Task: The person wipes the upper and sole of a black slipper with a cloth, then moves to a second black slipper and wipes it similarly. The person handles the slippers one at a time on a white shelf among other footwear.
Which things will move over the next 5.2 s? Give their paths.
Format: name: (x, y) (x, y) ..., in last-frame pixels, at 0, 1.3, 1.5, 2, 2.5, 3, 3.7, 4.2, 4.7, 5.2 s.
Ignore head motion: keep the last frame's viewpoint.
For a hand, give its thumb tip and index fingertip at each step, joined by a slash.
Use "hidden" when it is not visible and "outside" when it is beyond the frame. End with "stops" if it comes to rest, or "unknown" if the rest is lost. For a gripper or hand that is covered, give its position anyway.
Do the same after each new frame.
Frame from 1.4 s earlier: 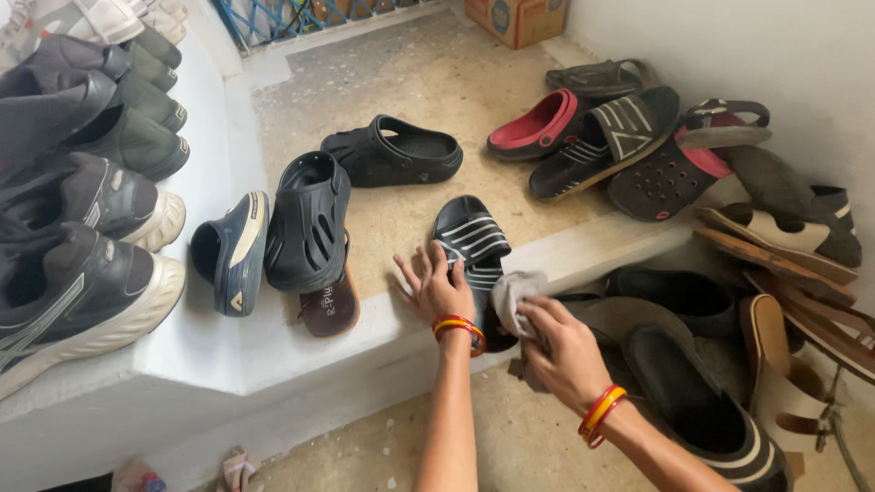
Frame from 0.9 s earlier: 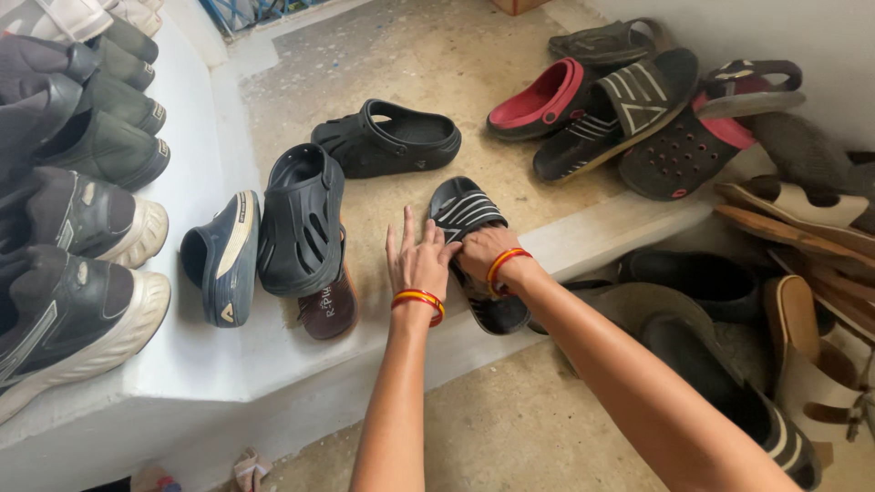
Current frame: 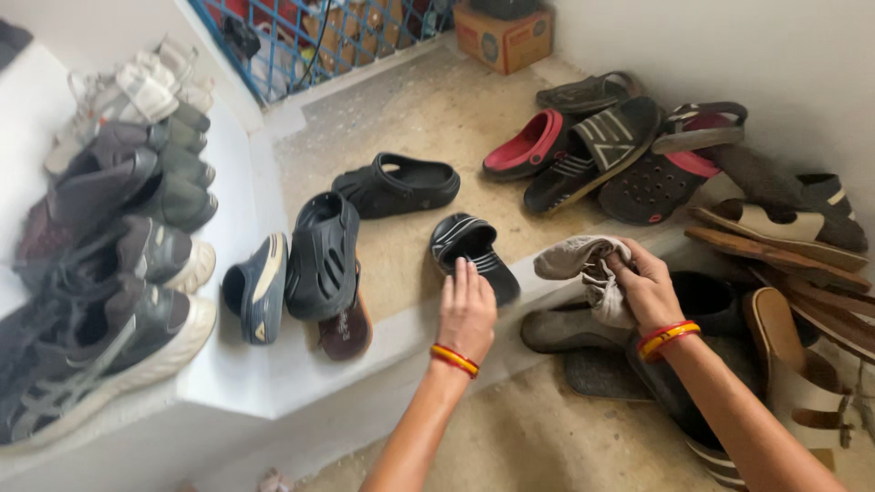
black slide slipper with white stripes: (474, 257) (439, 229) (463, 234) (463, 230) (464, 227) (464, 223) (443, 216) (423, 249) (417, 277) (419, 277)
grey cleaning cloth: (588, 271) (454, 206) (520, 253) (453, 160) (469, 151) (449, 161) (430, 181) (457, 212) (395, 238) (480, 258)
left hand: (490, 300)/(482, 271) (430, 220)/(425, 196) (437, 219)/(416, 181) (490, 187)/(483, 162) (522, 199)/(481, 150) (442, 185)/(433, 162) (407, 200)/(398, 187) (393, 258)/(381, 247) (401, 265)/(395, 255) (394, 295)/(375, 291)
right hand: (608, 255)/(597, 240) (458, 183)/(461, 183) (514, 229)/(525, 235) (443, 152)/(462, 133) (469, 144)/(483, 125) (448, 155)/(461, 134) (432, 176)/(443, 163) (440, 205)/(450, 209) (388, 239)/(405, 232) (466, 221)/(474, 230)

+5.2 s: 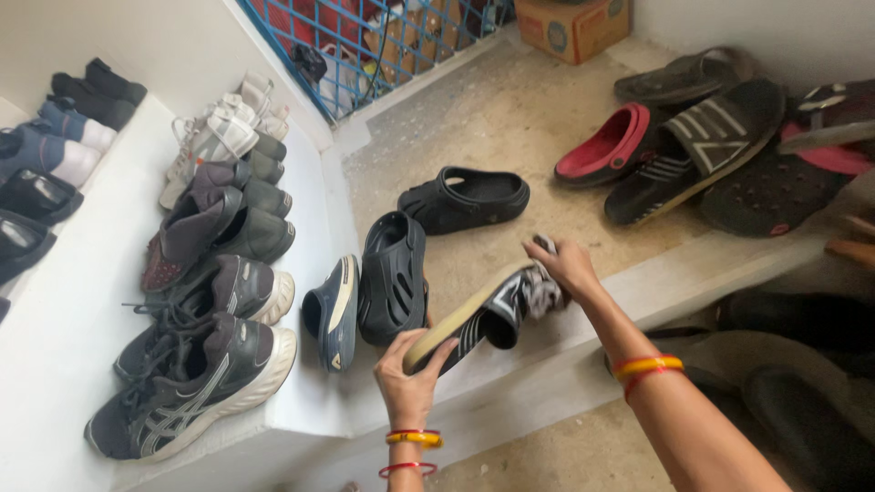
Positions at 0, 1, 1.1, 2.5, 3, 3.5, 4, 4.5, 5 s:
black slide slipper with white stripes: (476, 317) (510, 320) (505, 323) (511, 319) (503, 307) (510, 309) (503, 306) (503, 301) (526, 279)
grey cleaning cloth: (543, 284) (529, 264) (535, 268) (548, 352) (509, 288) (573, 361) (564, 284) (565, 347) (522, 295)
left hand: (449, 338)/(430, 332) (558, 340)/(480, 287) (556, 341)/(480, 288) (516, 341)/(478, 288) (534, 325)/(481, 279) (513, 339)/(479, 281) (542, 323)/(481, 277) (536, 301)/(460, 291) (516, 322)/(506, 295)
right hand: (526, 245)/(535, 253) (564, 283)/(531, 265) (569, 296)/(540, 274) (577, 371)/(549, 356) (505, 258)/(480, 235) (576, 335)/(548, 319) (571, 270)/(538, 260) (590, 330)/(580, 316) (528, 331)/(520, 313)

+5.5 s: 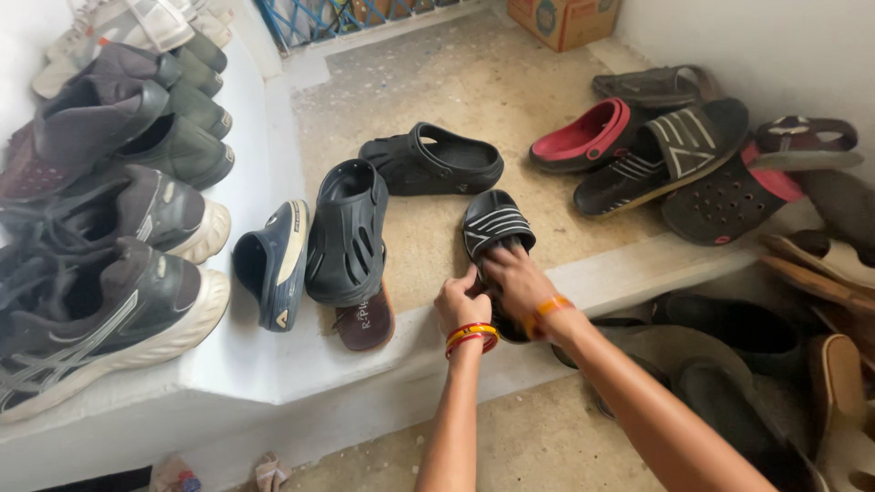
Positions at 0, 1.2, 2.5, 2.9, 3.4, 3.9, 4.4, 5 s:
black slide slipper with white stripes: (499, 251) (498, 242) (503, 257) (515, 272) (515, 270) (508, 272) (511, 266) (514, 266)
grey cleaning cloth: (503, 257) (540, 333) (530, 334) (468, 230) (556, 278) (474, 239) (580, 248) (552, 289)
left hand: (478, 292)/(472, 267) (476, 290)/(476, 265) (486, 292)/(474, 259) (539, 287)/(453, 246) (548, 290)/(453, 240) (545, 284)/(457, 241) (542, 278)/(465, 240) (499, 273)/(453, 241)
right hand: (500, 287)/(485, 264) (498, 267)/(489, 257) (578, 353)/(515, 328) (486, 238)/(456, 216) (592, 275)/(555, 255) (500, 251)/(477, 240) (601, 226)/(570, 197) (547, 315)/(547, 285)

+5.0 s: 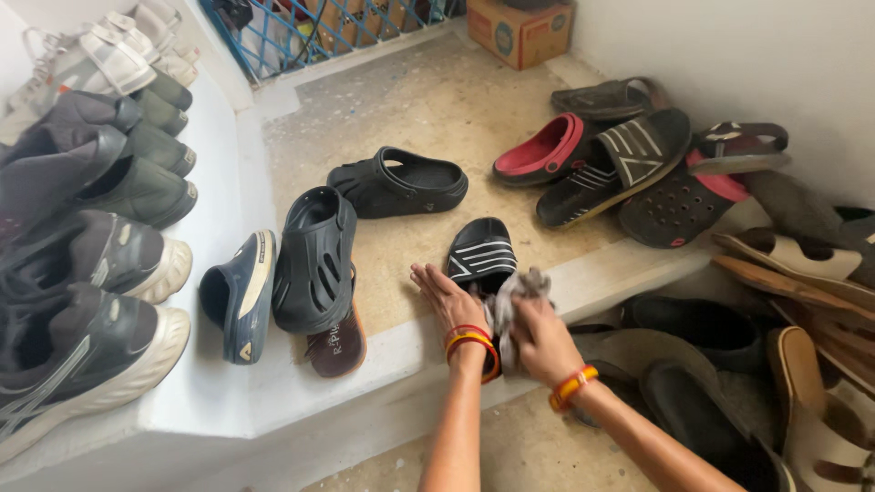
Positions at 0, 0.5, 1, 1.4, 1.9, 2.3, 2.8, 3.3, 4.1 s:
black slide slipper with white stripes: (481, 280) (474, 301) (482, 283) (471, 273) (482, 278) (485, 278) (478, 259) (474, 282) (486, 268)
grey cleaning cloth: (517, 301) (466, 245) (488, 307) (485, 310) (480, 314) (599, 349) (494, 284) (525, 302) (507, 315)
left hand: (468, 287)/(422, 260) (463, 300)/(386, 282) (454, 312)/(391, 286) (440, 300)/(436, 284) (445, 294)/(418, 281) (521, 327)/(464, 279) (472, 340)/(471, 287) (459, 348)/(468, 296) (468, 341)/(477, 292)
right hand: (513, 327)/(512, 297) (459, 263)/(448, 239) (509, 331)/(483, 313) (464, 293)/(471, 296) (490, 367)/(472, 353) (619, 327)/(598, 289) (489, 317)/(491, 309) (493, 234)/(513, 238) (484, 285)/(500, 284)

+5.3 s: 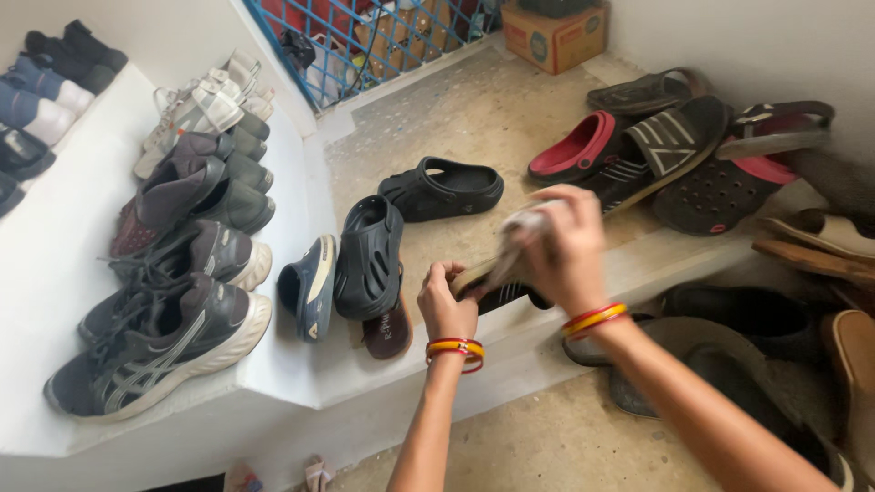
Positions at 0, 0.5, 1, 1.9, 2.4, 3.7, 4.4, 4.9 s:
black slide slipper with white stripes: (500, 280) (512, 268) (523, 265) (505, 263) (493, 243) (499, 246) (494, 260) (499, 251)
grey cleaning cloth: (522, 235) (548, 266) (602, 265) (534, 300) (504, 261) (501, 310) (496, 310) (539, 238)
left hand: (479, 284)/(459, 271) (500, 277)/(486, 261) (480, 292)/(465, 276) (484, 287)/(487, 295) (495, 323)/(469, 278) (470, 289)/(464, 215) (474, 296)/(454, 257) (518, 256)/(446, 227)
right hand: (524, 234)/(534, 215) (532, 233)/(536, 222) (591, 223)/(602, 219) (537, 280)/(550, 264) (488, 283)/(489, 272) (478, 289)/(477, 266) (498, 314)/(471, 297) (530, 190)/(527, 163)

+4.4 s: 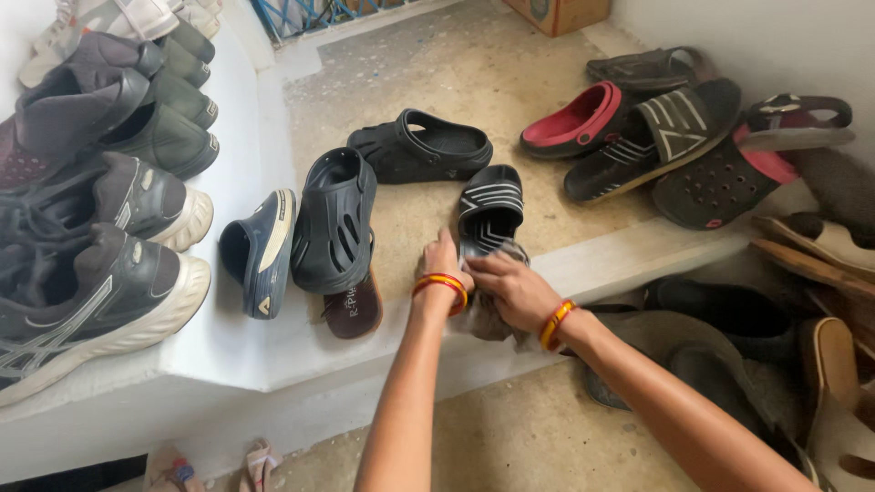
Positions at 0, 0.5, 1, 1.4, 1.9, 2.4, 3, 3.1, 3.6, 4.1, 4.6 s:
black slide slipper with white stripes: (489, 235) (498, 226) (488, 225) (488, 228) (484, 214) (490, 218) (493, 216) stops
grey cleaning cloth: (492, 290) (547, 216) (535, 224) (523, 287) (519, 285) (498, 251) (512, 228) (512, 241) (472, 178) (514, 194) (565, 281)
left hand: (464, 273)/(445, 229) (517, 233)/(441, 194) (518, 255)/(463, 189) (480, 237)/(462, 200) (462, 228)/(454, 200) (456, 221)/(436, 204) (472, 233)/(457, 207) (469, 235)/(457, 209) (480, 234)/(452, 218) (488, 234)/(463, 212) (483, 234)/(462, 215)
right hand: (493, 294)/(466, 274) (543, 161)/(544, 130) (516, 189)/(518, 171) (540, 319)/(512, 287) (474, 223)/(481, 228) (502, 295)/(496, 287) (536, 259)/(514, 234) (522, 278)/(493, 259) (447, 215)/(445, 198) (531, 226)/(518, 189) (564, 292)/(545, 248)

